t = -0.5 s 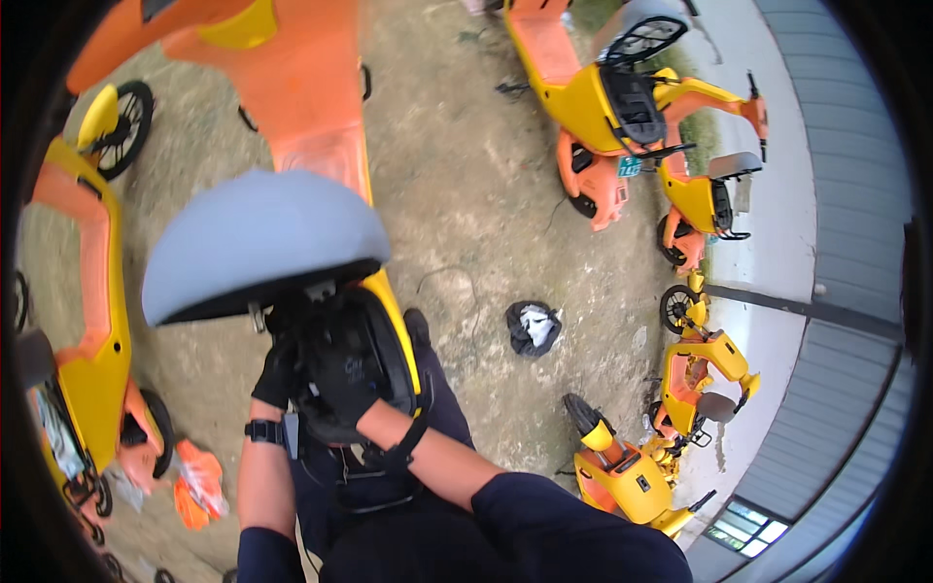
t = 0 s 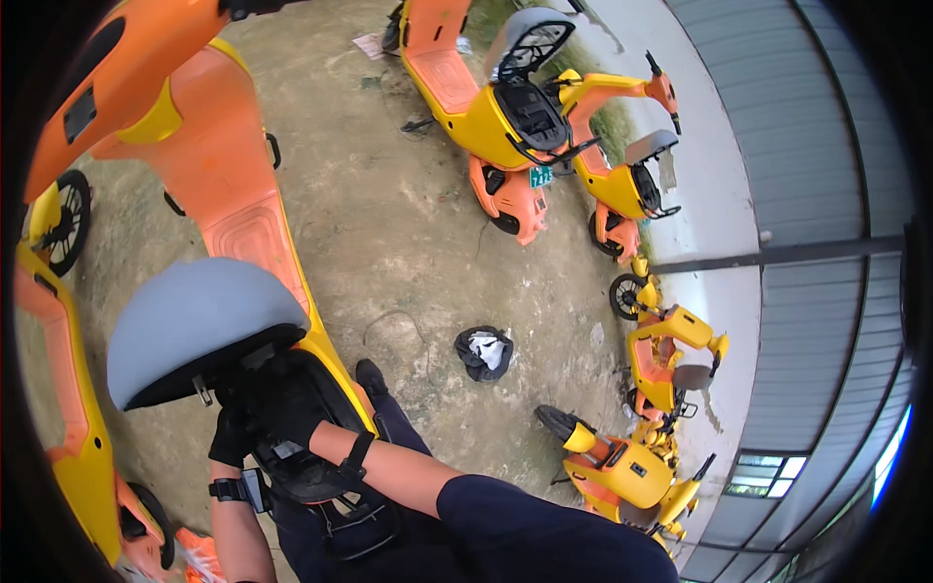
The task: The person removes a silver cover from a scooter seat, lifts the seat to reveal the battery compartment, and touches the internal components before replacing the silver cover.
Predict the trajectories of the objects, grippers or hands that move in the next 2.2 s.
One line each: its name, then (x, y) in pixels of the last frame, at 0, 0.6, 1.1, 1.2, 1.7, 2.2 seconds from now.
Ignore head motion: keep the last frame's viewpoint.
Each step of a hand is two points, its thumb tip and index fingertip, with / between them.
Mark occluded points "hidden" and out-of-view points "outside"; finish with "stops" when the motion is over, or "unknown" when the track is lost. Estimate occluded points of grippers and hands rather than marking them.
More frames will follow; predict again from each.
scooter seat with gray and silver cover: (204, 329) (204, 329) (204, 329) (204, 329) (226, 317) (319, 420)
left hand: (265, 424)/(256, 391) (258, 400)/(250, 381) (234, 405)/(231, 393) (251, 394)/(244, 372) (166, 340)/(174, 316) (279, 464)/(259, 443)
right hand: (253, 399)/(254, 388) (292, 369)/(276, 357) (317, 349)/(311, 340) (302, 368)/(293, 351) (302, 278)/(292, 250) (398, 430)/(409, 405)

